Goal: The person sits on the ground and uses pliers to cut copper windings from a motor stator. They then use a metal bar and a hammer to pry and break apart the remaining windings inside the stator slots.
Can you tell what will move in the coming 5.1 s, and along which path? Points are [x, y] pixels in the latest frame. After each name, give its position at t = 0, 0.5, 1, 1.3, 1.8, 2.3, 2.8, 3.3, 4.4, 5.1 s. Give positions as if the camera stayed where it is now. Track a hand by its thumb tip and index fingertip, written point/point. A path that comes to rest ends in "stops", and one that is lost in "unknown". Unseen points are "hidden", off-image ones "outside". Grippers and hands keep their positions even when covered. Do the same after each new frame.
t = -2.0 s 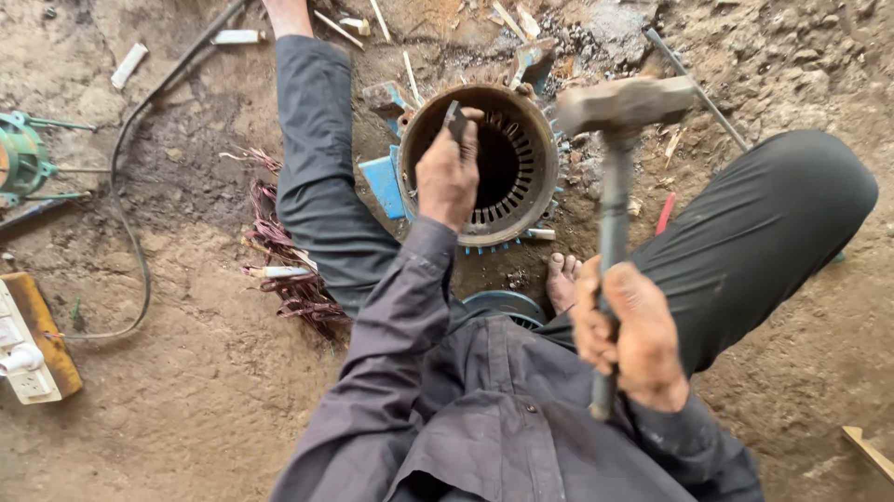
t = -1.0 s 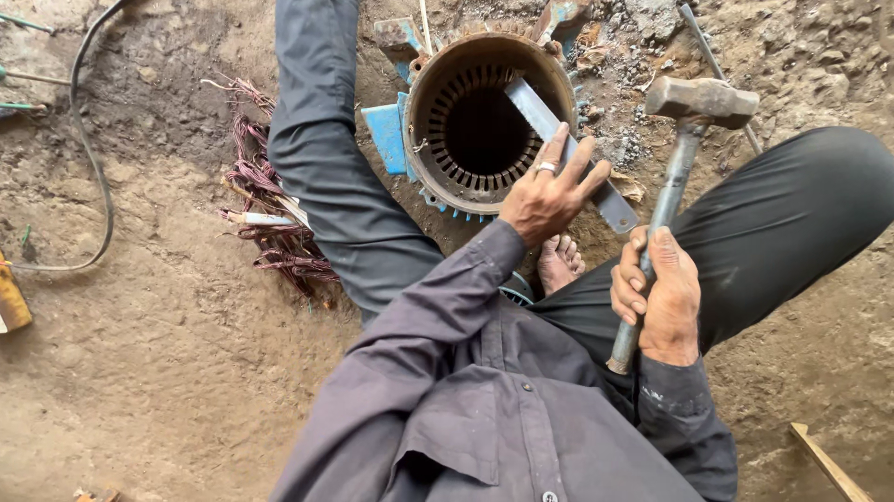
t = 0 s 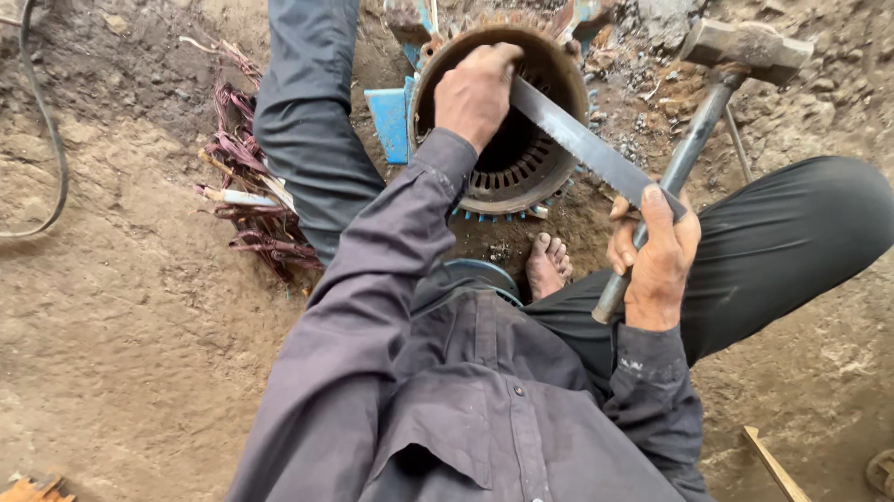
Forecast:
sledge hammer with metal handle: [690, 151] [703, 160] [703, 160] [709, 153] [699, 149] [690, 148] [669, 150] [696, 54] [844, 192] [745, 187]
flat metal bar: [587, 146] [598, 169] [601, 166] [609, 159] [606, 147] [605, 146] [600, 146] [626, 80] [499, 55] [553, 55]
left hand: [513, 61]/[517, 48] [515, 67]/[521, 67] outside [510, 97]/[507, 76] [530, 96]/[535, 95] [531, 99]/[535, 99] [526, 97]/[528, 97] [521, 105]/[493, 78] [523, 79]/[511, 79] [536, 69]/[529, 68]
right hand: [656, 189]/[640, 186] [664, 213]/[655, 201] [665, 213]/[658, 196] [670, 202]/[659, 202] [668, 188]/[649, 188] [665, 189]/[648, 191] [654, 184]/[631, 185] [683, 69]/[675, 74] [815, 259]/[747, 242] [731, 277]/[660, 277]

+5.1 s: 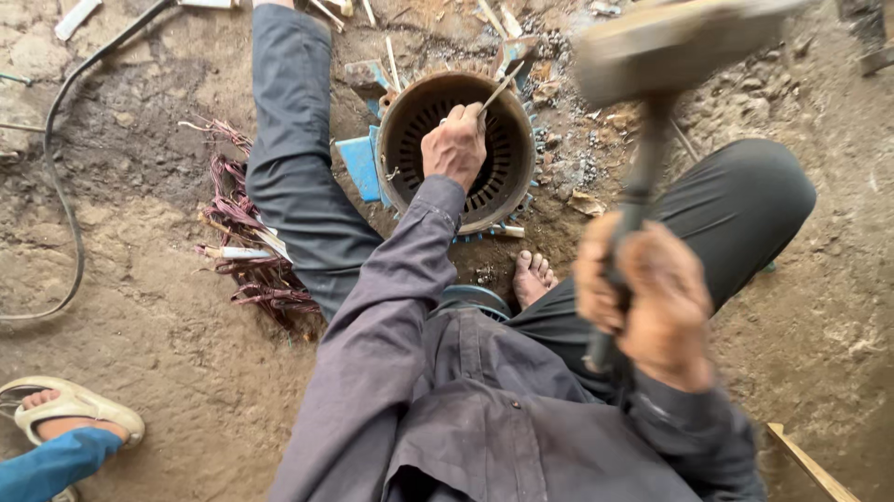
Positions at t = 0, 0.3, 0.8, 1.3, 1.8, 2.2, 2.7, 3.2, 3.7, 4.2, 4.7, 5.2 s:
sledge hammer with metal handle: [645, 167] [540, 173] [531, 178] [566, 190] [546, 182] [530, 180] [521, 169] [535, 165] [537, 172] [566, 234] [482, 193] [483, 191]
flat metal bar: [497, 92] [477, 118] [480, 112] [482, 106] [476, 120] [473, 130] [473, 120] [476, 116] [470, 124] [478, 105] stops
left hand: [485, 105]/[479, 106] [481, 106]/[478, 103] [474, 110]/[475, 107] [488, 116]/[471, 85] [480, 119]/[480, 100] [480, 119]/[475, 111] [482, 113]/[480, 105] [481, 112]/[477, 106] [476, 109]/[473, 107] [414, 146]/[418, 118] [402, 162]/[338, 138] [404, 164]/[343, 139]
right hand: [648, 244]/[598, 258] [547, 223]/[522, 246] [531, 223]/[511, 244] [573, 251]/[542, 268] [541, 230]/[517, 245] [529, 220]/[508, 240] [529, 198]/[516, 225] [545, 200]/[527, 225] [543, 205]/[525, 229] [562, 254]/[549, 260] [480, 199]/[474, 213] [476, 187]/[477, 202]

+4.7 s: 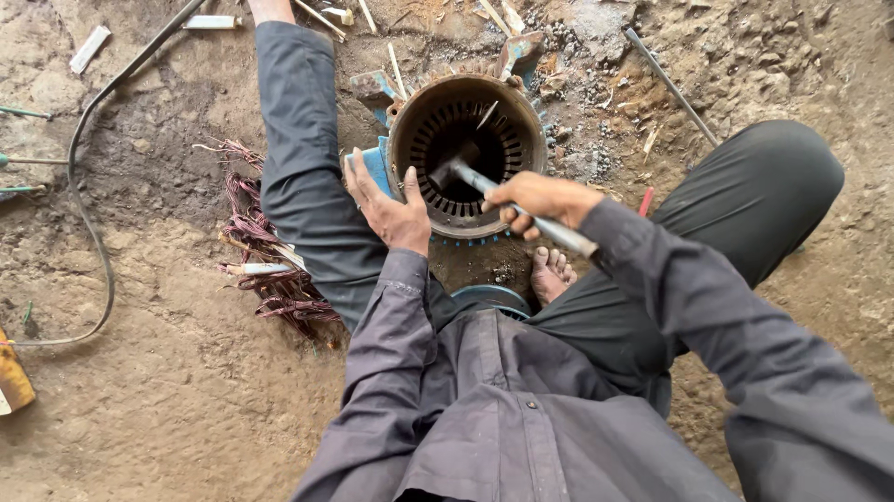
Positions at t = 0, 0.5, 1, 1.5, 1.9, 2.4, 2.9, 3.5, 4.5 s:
sledge hammer with metal handle: [496, 192] [497, 191] [498, 185] [501, 190] [501, 188] [504, 185] [496, 182] [503, 195] [546, 170]
left hand: [414, 168]/[350, 149] [417, 170]/[355, 150] [416, 171]/[354, 149] [416, 171]/[353, 150] [415, 170]/[353, 149] [416, 170]/[352, 149] [416, 173]/[353, 150] [417, 171]/[354, 150] [501, 115]/[498, 85]
right hand: [494, 199]/[489, 213] [489, 187]/[491, 202] [492, 188]/[492, 205] [496, 190]/[493, 204] [496, 189]/[493, 203] [494, 191]/[496, 205] [491, 184]/[489, 197] [499, 205]/[508, 224] [542, 201]/[523, 227]

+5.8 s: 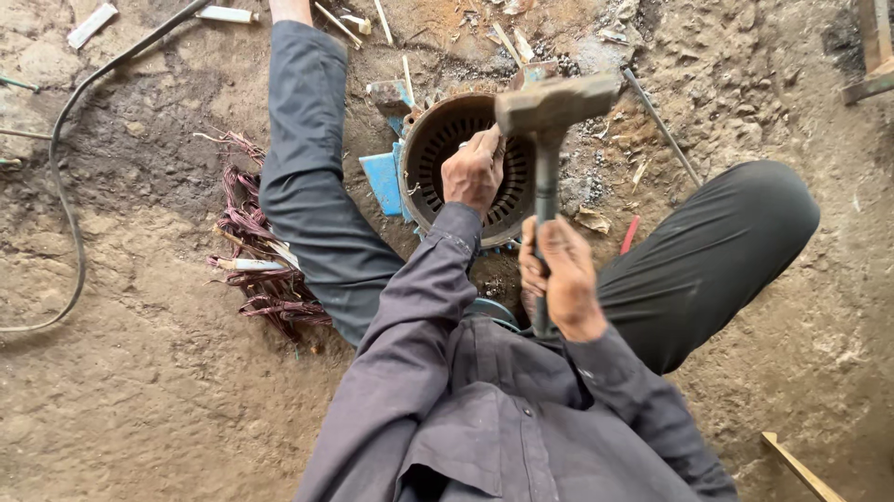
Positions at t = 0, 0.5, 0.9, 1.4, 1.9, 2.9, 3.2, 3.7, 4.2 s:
sledge hammer with metal handle: [546, 188] [535, 197] [606, 172] [617, 196] [600, 201] [591, 197] stops
flat metal bar: [497, 144] [495, 150] [505, 127] [509, 128] [494, 138] [455, 189] [451, 180] [479, 135] [482, 116]
left hand: [505, 134]/[504, 118] [503, 137]/[499, 121] [487, 96]/[516, 90] [508, 128]/[520, 120] [499, 111]/[497, 146] [433, 223]/[419, 225] [450, 175]/[434, 174] [471, 128]/[461, 117] [482, 104]/[476, 94]
right hand: [551, 227]/[529, 243] [539, 212]/[523, 236] [618, 183]/[590, 210] [624, 195]/[601, 218] [608, 198]/[587, 220] [596, 194]/[579, 215] [594, 195]/[577, 217] stops

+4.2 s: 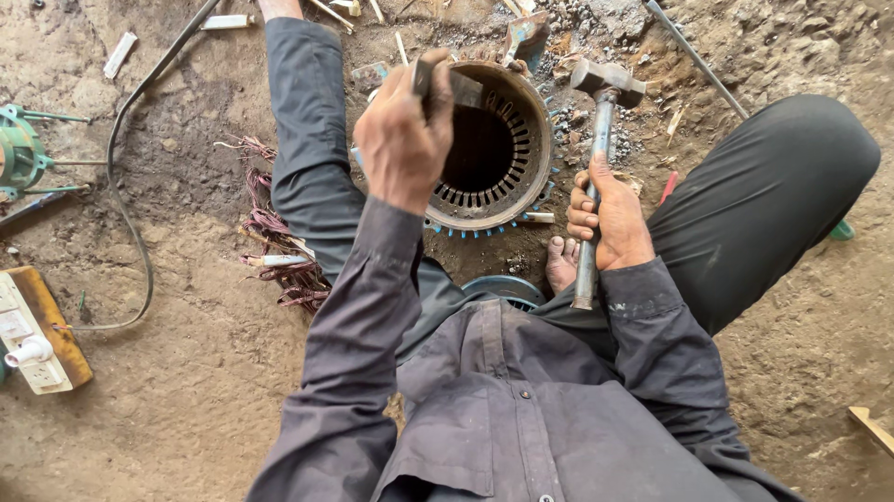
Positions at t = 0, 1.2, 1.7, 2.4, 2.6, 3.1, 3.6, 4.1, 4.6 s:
sledge hammer with metal handle: [598, 160] [592, 159] [597, 152] [451, 179] [436, 183] [443, 185] [420, 195] [457, 182] [456, 195]
flat metal bar: [450, 85] [404, 55] [455, 55] [463, 95] [454, 84] [462, 87] [471, 91] hidden hidden
left hand: [445, 72]/[442, 61] [410, 41]/[421, 36] [469, 66]/[471, 57] [474, 73]/[465, 87] [461, 74]/[454, 85] [479, 92]/[477, 87] [490, 86]/[482, 87] [493, 92]/[476, 113] [493, 92]/[485, 95]
right hand: [602, 155]/[584, 183] [595, 155]/[580, 184] [603, 151]/[581, 182] [464, 226]/[452, 254] [447, 219]/[441, 249] [448, 222]/[438, 252] [430, 239]/[421, 260] [460, 229]/[451, 254] [462, 234]/[451, 256]

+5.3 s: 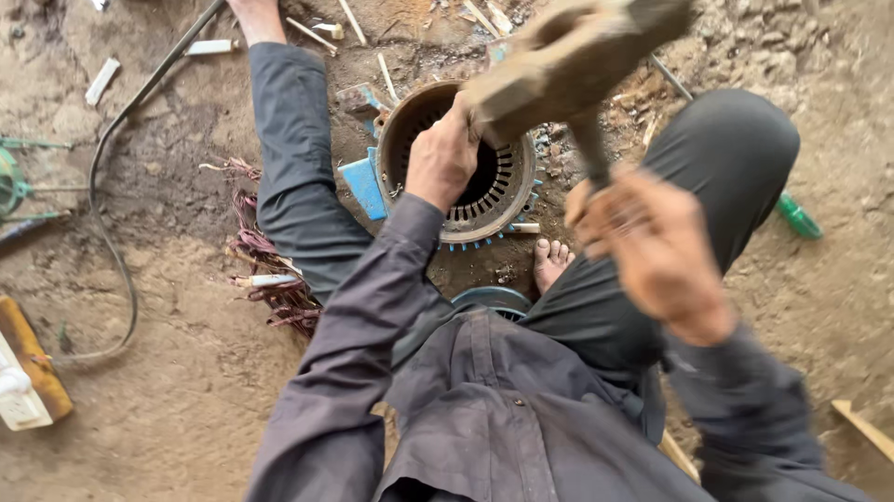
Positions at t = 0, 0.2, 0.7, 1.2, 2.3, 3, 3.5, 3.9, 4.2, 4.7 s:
sledge hammer with metal handle: [594, 146] [609, 118] [548, 159] [528, 169] [518, 178] [499, 203] [491, 193] [503, 192] [498, 198] [505, 198]
left hand: [476, 126]/[469, 109] [469, 125]/[469, 93] [458, 112]/[465, 106] [467, 114]/[465, 101] [459, 113]/[467, 106] [387, 156]/[372, 133] stops
right hand: [600, 205]/[596, 230] [633, 178]/[621, 193] [557, 193]/[554, 213] [536, 194]/[542, 218] [529, 201]/[523, 220] [490, 211]/[501, 218] [473, 195]/[481, 205] [489, 201]/[493, 209] stops

